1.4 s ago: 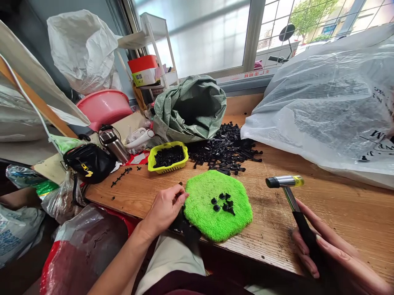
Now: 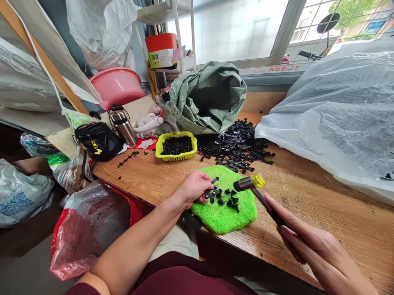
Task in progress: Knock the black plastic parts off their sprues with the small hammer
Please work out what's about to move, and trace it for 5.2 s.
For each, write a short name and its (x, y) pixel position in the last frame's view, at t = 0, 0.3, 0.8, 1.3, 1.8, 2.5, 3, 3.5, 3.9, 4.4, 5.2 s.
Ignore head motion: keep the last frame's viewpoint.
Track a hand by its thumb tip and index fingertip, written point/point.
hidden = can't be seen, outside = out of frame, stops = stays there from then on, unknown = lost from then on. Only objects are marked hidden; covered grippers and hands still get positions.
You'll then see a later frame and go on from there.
small hammer with black and yellow head: (262, 199) (253, 199) (244, 194) (246, 186) (245, 186) (265, 193) (259, 194) (258, 191) (252, 194) (254, 186) (242, 194)
black plastic sprue with round parts: (212, 191) (213, 190) (212, 191) (212, 191) (212, 191) (220, 181) (222, 181) (220, 180) (222, 181) (222, 181) (218, 181)
left hand: (213, 188)/(212, 184) (213, 186)/(212, 184) (213, 188)/(211, 185) (213, 188)/(210, 185) (213, 188)/(211, 184) (225, 181)/(218, 171) (226, 182)/(217, 171) (222, 181)/(215, 170) (223, 181)/(217, 171) stops
right hand: (285, 227)/(266, 200) (276, 222)/(256, 196) (271, 217)/(247, 193) (274, 215)/(250, 184) (271, 217)/(246, 189) (283, 218)/(270, 191) (281, 220)/(264, 193) (283, 218)/(267, 189) (278, 220)/(260, 194) (286, 215)/(260, 184) (279, 216)/(249, 190)

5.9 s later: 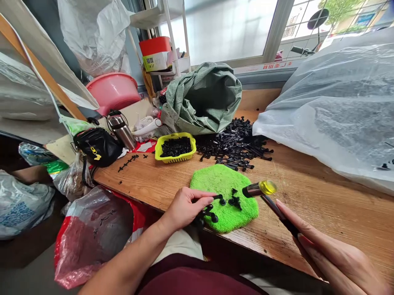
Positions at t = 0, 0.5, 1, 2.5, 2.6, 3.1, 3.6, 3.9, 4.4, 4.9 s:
small hammer with black and yellow head: (272, 205) (262, 205) (238, 202) (244, 187) (241, 186) (234, 199) (294, 202) (298, 201) stops
black plastic sprue with round parts: (208, 210) (211, 209) (211, 208) (208, 200) (208, 201) (209, 205) (223, 170) (221, 166) (222, 174) (220, 171)
left hand: (211, 200)/(215, 197) (214, 202)/(218, 199) (212, 201)/(217, 199) (211, 193)/(213, 201) (211, 194)/(214, 201) (211, 197)/(214, 198) (221, 172)/(212, 167) (220, 166)/(217, 162) (214, 170)/(215, 168) (211, 176)/(215, 178)
right hand: (300, 234)/(278, 205) (292, 235)/(269, 204) (289, 228)/(255, 196) (271, 208)/(247, 187) (270, 206)/(245, 184) (271, 223)/(242, 195) (313, 224)/(299, 201) (316, 226)/(300, 202) unknown

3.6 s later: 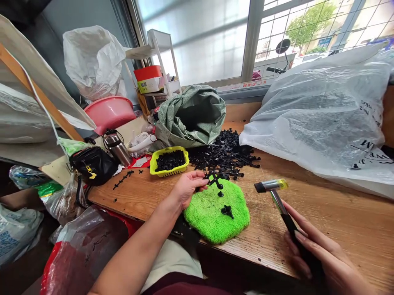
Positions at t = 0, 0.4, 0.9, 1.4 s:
left hand: (211, 181)/(204, 177) (211, 175)/(208, 172) (206, 180)/(206, 178) (204, 185)/(208, 188)

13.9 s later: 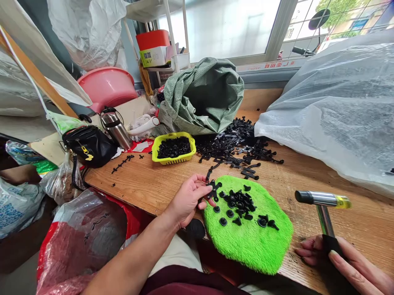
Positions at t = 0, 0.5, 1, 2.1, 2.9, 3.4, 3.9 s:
small hammer with black and yellow head: hidden hidden (263, 182) (245, 192) (255, 186) (259, 196) (264, 209)
black plastic sprue with round parts: (212, 186) (215, 188) (216, 190) (216, 190) (217, 191) (212, 194) (213, 196)

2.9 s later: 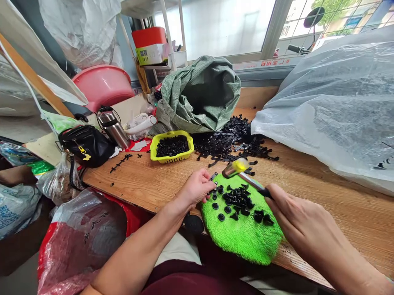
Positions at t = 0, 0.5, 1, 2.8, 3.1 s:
small hammer with black and yellow head: (252, 182) (256, 191) (260, 203) (283, 219) (274, 214)
black plastic sprue with round parts: (215, 188) (210, 191) (212, 193) (213, 217) (214, 216)
left hand: (218, 186)/(211, 181) (214, 186)/(205, 184) (214, 188)/(205, 186) (207, 213)/(215, 211) (207, 210)/(217, 209)

